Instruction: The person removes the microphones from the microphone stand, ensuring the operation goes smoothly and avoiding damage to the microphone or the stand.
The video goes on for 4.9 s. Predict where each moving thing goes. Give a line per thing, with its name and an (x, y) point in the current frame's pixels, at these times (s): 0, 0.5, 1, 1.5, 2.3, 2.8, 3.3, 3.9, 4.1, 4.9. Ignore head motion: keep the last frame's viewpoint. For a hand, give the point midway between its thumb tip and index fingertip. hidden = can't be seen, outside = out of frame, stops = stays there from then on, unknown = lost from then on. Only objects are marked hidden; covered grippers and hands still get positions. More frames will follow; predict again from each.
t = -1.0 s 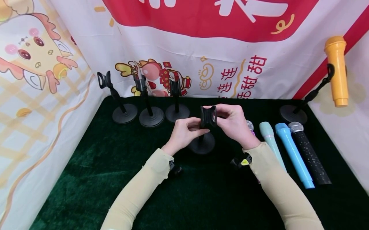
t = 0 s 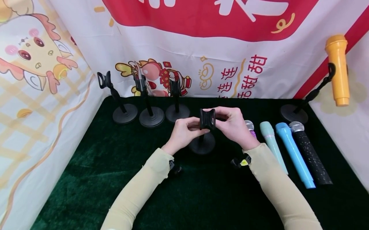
black microphone stand: (205, 132) (205, 132) (205, 133) (204, 132) (205, 132) (206, 125) (208, 109) (205, 103) stops
left hand: (204, 126) (204, 125) (204, 125) (204, 125) (205, 125) (206, 118) (209, 101) (207, 95) stops
right hand: (202, 116) (203, 119) (202, 117) (218, 111) (266, 105) (301, 100) (311, 96) (310, 89) stops

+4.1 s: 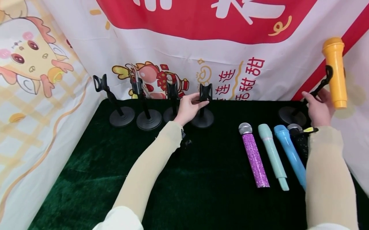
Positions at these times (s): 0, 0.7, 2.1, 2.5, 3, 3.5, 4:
black microphone stand: (307, 100) (307, 100) (280, 101) (258, 110) (224, 126) (196, 134) (190, 132)
yellow microphone: (336, 72) (337, 73) (316, 59) (284, 74) (238, 93) (199, 108) (190, 111)
left hand: (205, 98) (203, 99) (194, 107) (195, 116) (197, 128) (192, 136) (189, 137)
right hand: (307, 89) (308, 90) (282, 89) (259, 104) (221, 117) (193, 125) (185, 128)

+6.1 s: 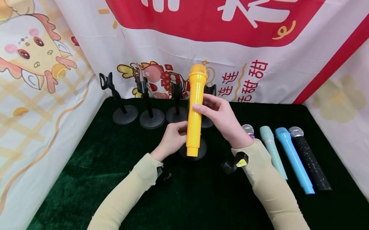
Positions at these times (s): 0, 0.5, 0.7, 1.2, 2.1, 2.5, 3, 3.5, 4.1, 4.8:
yellow microphone: (195, 110) (196, 109) (197, 107) (197, 103) (198, 92) (198, 92) (197, 92) (197, 92) (198, 90) (198, 85)
right hand: (191, 100) (192, 98) (193, 95) (194, 90) (196, 79) (195, 79) (197, 89) (194, 94) (195, 90) (197, 84)

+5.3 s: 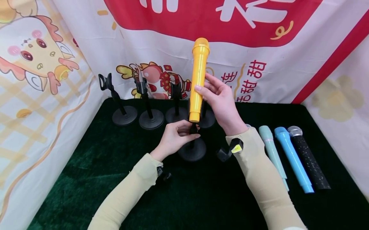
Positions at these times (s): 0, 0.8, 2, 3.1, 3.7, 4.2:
yellow microphone: (198, 80) (233, 49) (239, 69) (237, 95) (235, 110) (233, 120)
right hand: (197, 79) (227, 54) (232, 75) (233, 100) (231, 112) (231, 122)

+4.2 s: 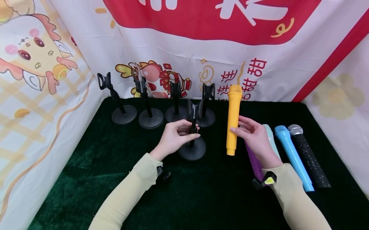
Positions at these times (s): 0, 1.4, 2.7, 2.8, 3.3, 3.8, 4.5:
yellow microphone: (234, 119) (233, 152) stops
right hand: (231, 121) (231, 149) (217, 121) (214, 119) (198, 113) (190, 115) (189, 118)

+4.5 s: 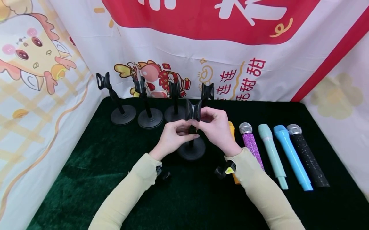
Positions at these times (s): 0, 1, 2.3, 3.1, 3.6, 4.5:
black microphone stand: (193, 130) (192, 130) (192, 132) (192, 132) (191, 132) (137, 125)
left hand: (193, 129) (193, 130) (193, 131) (193, 132) (191, 129) (138, 119)
right hand: (188, 118) (188, 120) (188, 122) (188, 124) (188, 123) (226, 113)

